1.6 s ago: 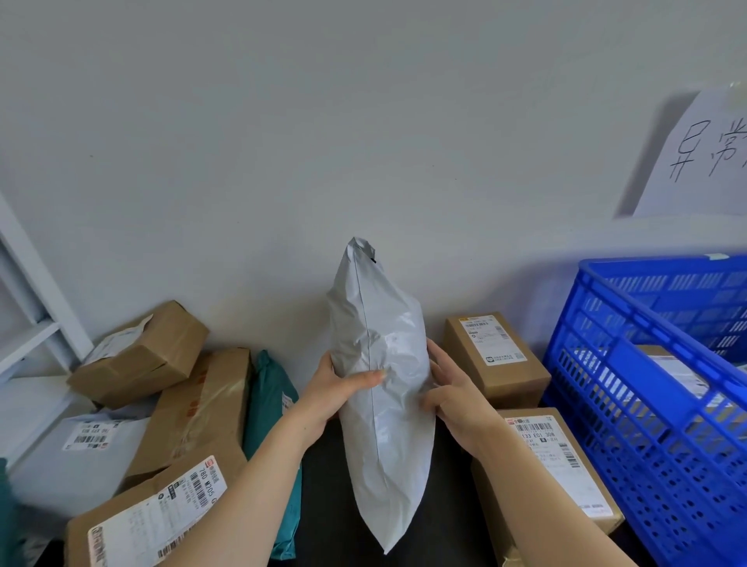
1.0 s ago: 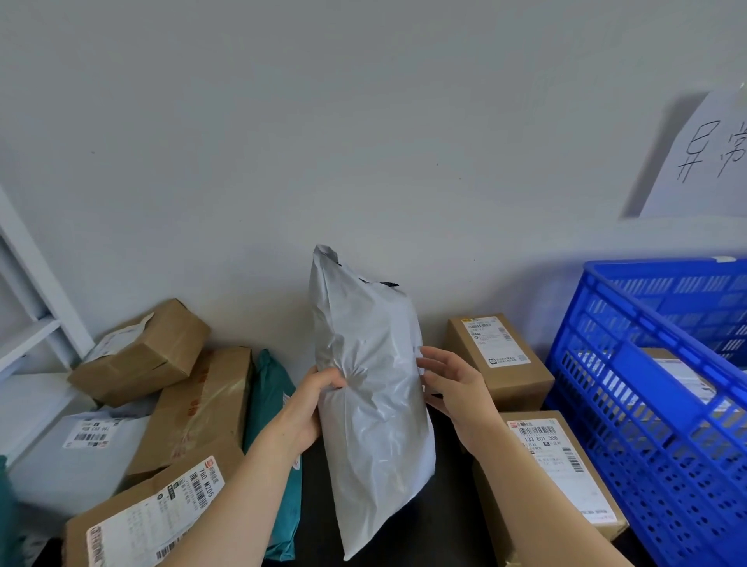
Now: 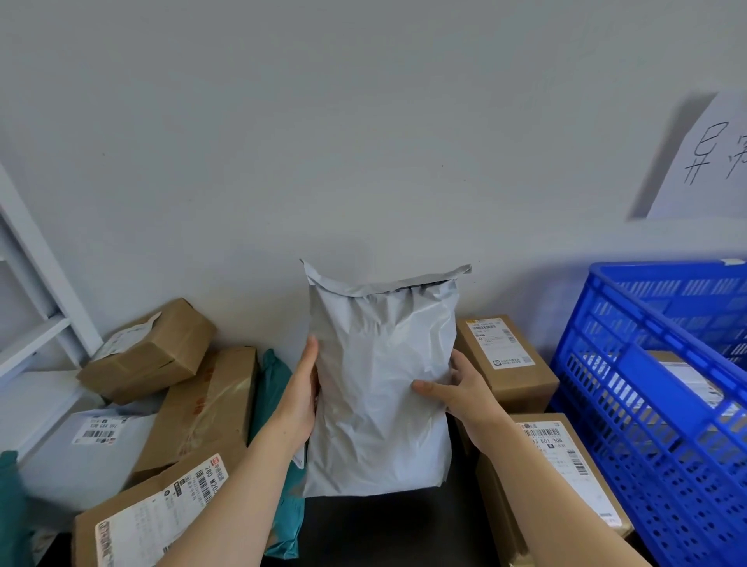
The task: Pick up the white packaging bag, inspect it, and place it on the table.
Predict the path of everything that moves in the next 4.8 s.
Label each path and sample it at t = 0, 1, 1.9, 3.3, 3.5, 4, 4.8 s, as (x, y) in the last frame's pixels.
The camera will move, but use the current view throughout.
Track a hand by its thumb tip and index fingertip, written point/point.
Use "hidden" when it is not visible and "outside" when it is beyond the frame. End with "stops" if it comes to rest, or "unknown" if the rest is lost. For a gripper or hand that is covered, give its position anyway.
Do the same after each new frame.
white plastic mailer bag: (381, 386) (387, 373) (374, 387) (379, 428) (382, 446) (387, 454) (374, 432)
left hand: (321, 333)/(339, 340) (360, 412)/(352, 355) (320, 348)/(313, 352) (337, 393)/(349, 393) (335, 398)/(346, 402) (374, 410)/(352, 398) (357, 403)/(335, 379)
right hand: (408, 384)/(426, 350) (434, 408)/(439, 361) (407, 390)/(421, 364) (384, 427)/(419, 359) (388, 435)/(426, 380) (399, 465)/(436, 417) (375, 435)/(407, 393)

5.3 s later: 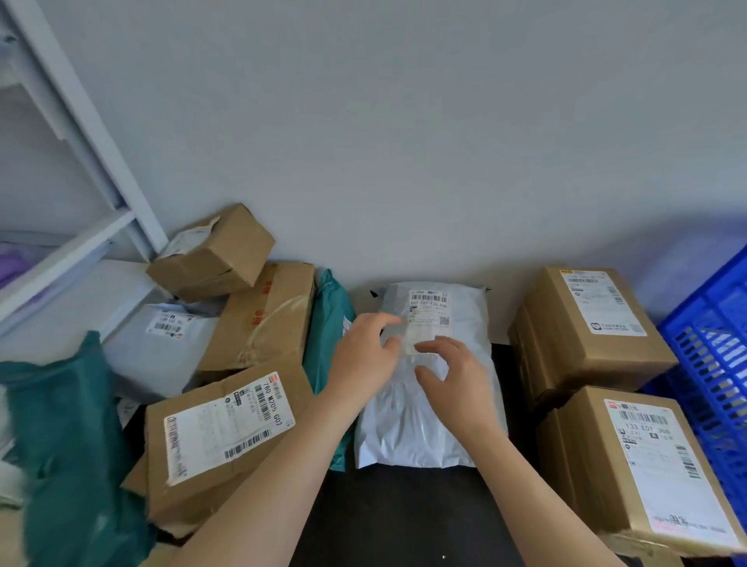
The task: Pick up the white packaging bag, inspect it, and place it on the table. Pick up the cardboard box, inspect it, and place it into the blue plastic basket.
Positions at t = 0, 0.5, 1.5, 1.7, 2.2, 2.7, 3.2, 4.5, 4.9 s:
dented cardboard box with shipping label: (229, 442) (229, 442) (229, 440) (218, 442) (250, 406) (356, 340) (380, 351) (427, 397) (439, 337)
left hand: (395, 330)/(400, 313) (303, 349)/(307, 327) (250, 365)/(253, 351) (248, 366)/(251, 354) (237, 331)/(232, 310) (315, 313)/(258, 329) (366, 335)/(348, 327) (412, 294)/(385, 267) (410, 320)/(371, 317)
right hand: (419, 366)/(413, 344) (343, 373)/(332, 357) (258, 390)/(285, 384) (265, 395)/(282, 399) (318, 361)/(321, 372) (395, 351)/(401, 346) (427, 363)/(449, 340) (455, 371)/(484, 317) (472, 343)/(485, 320)

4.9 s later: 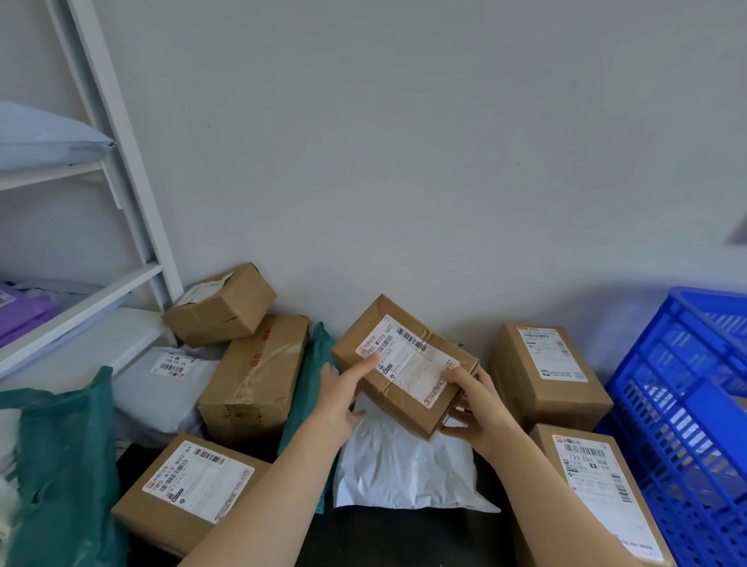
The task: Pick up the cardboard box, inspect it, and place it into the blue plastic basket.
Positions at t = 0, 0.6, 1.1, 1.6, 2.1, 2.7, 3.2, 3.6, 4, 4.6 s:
dented cardboard box with shipping label: (405, 365) (406, 383) (419, 390) (427, 393) (423, 394) (430, 387) (414, 385) (409, 383) (415, 389) (421, 389)
left hand: (384, 355)/(354, 357) (394, 371)/(376, 351) (396, 356)/(395, 348) (404, 364)/(402, 342) (403, 357)/(399, 341) (409, 350)/(405, 354) (398, 348)/(390, 367) (382, 347)/(386, 362) (385, 357)/(390, 359) (375, 353)/(373, 360)
right hand: (436, 378)/(450, 362) (429, 382)/(439, 369) (448, 383)/(442, 390) (442, 378)/(434, 393) (425, 371)/(419, 382) (431, 375)/(429, 369) (434, 366)/(420, 376) (451, 372)/(452, 370) (428, 372)/(443, 377) (445, 366)/(448, 374)

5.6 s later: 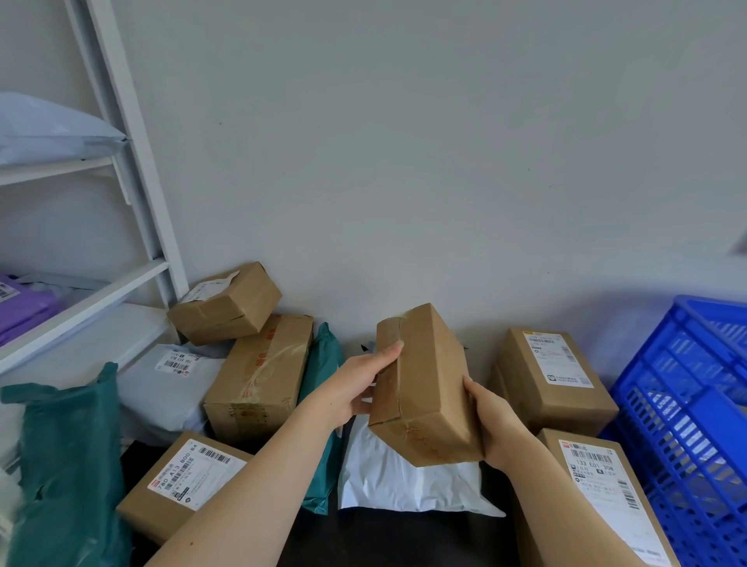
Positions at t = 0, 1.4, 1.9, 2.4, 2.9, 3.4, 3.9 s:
left hand: (404, 341)/(403, 358) (409, 326)/(411, 346) (400, 339)/(402, 348) (398, 314)/(413, 342) (406, 337)/(402, 337) (392, 321)/(409, 339) (388, 338)/(370, 327)
right hand: (462, 378)/(449, 389) (465, 343)/(450, 346) (461, 338)/(463, 353) (465, 347)/(452, 371) (440, 342)/(434, 355) (448, 339)/(428, 386) (474, 347)/(436, 355)

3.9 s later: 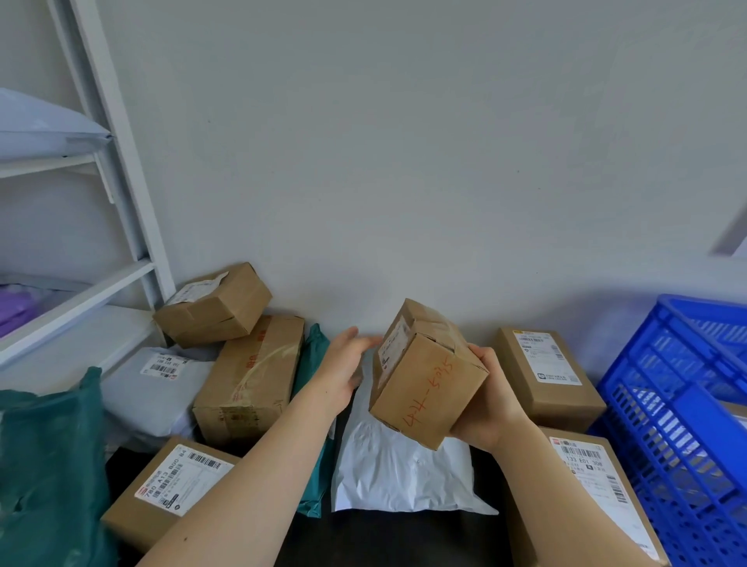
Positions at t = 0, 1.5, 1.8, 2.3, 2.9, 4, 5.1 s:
dented cardboard box with shipping label: (425, 374) (419, 374) (418, 391) (411, 385) (490, 329) outside outside
left hand: (382, 339)/(364, 328) (390, 340)/(368, 279) (392, 352)/(421, 297) (389, 376)/(419, 315) (454, 343)/(450, 322) outside outside
right hand: (468, 347)/(431, 356) (428, 368)/(447, 343) (423, 387)/(440, 339) (423, 383)/(441, 324) (489, 356)/(506, 345) outside outside

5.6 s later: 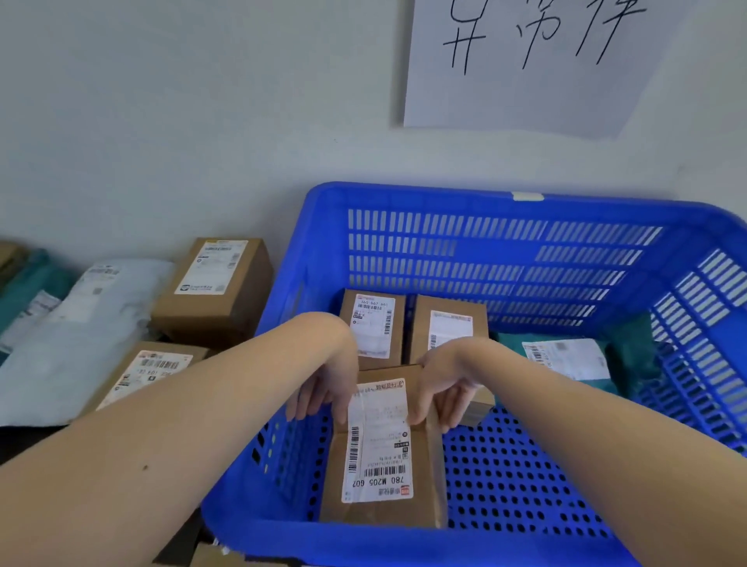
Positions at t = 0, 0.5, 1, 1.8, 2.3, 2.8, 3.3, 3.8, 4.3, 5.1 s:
dented cardboard box with shipping label: (383, 450) (391, 450) (405, 463) (387, 457) (455, 423) (398, 449) (373, 441) (372, 445) (372, 445) hidden
left hand: (339, 419)/(318, 404) (364, 380)/(353, 362) (372, 396)/(366, 376) (372, 383)/(385, 370) (387, 308)/(390, 309) (361, 323)/(361, 320) (350, 364)/(345, 367) (368, 285)/(373, 284) (216, 255)/(232, 234) outside
right hand: (411, 426)/(419, 395) (446, 415)/(440, 392) (421, 391)/(427, 375) (393, 389)/(424, 380) (435, 384)/(402, 334) (391, 423)/(381, 386) (443, 433)/(456, 434) (419, 335)/(423, 342) (305, 266)/(285, 235) outside

